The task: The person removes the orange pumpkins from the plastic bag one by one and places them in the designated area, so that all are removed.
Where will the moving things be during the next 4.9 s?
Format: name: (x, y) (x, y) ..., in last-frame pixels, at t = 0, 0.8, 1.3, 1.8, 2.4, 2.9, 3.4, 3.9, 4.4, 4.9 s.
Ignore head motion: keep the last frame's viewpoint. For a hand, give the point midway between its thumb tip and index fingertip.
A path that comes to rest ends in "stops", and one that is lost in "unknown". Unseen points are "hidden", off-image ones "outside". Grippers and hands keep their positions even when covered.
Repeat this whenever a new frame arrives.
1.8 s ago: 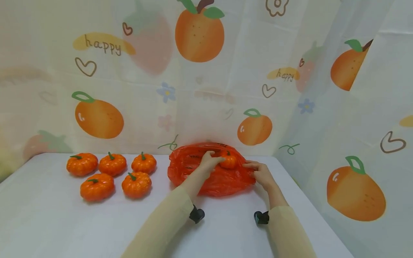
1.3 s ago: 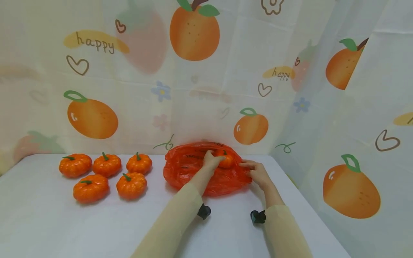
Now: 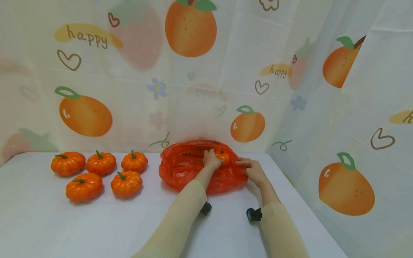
small orange pumpkin: (222, 157) (222, 157) (223, 159) (222, 160) (221, 158) (218, 154) (211, 150) (199, 145) (184, 135) (162, 130)
left hand: (215, 154) (213, 155) (213, 156) (213, 158) (211, 155) (207, 151) (200, 147) (188, 142) (172, 133) (150, 127)

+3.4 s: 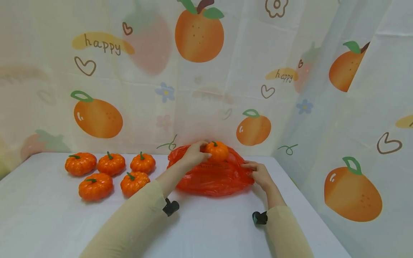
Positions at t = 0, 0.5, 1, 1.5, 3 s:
small orange pumpkin: (217, 152) (206, 147) (191, 138) (170, 132) (86, 142)
left hand: (207, 149) (195, 144) (180, 135) (159, 130) (69, 143)

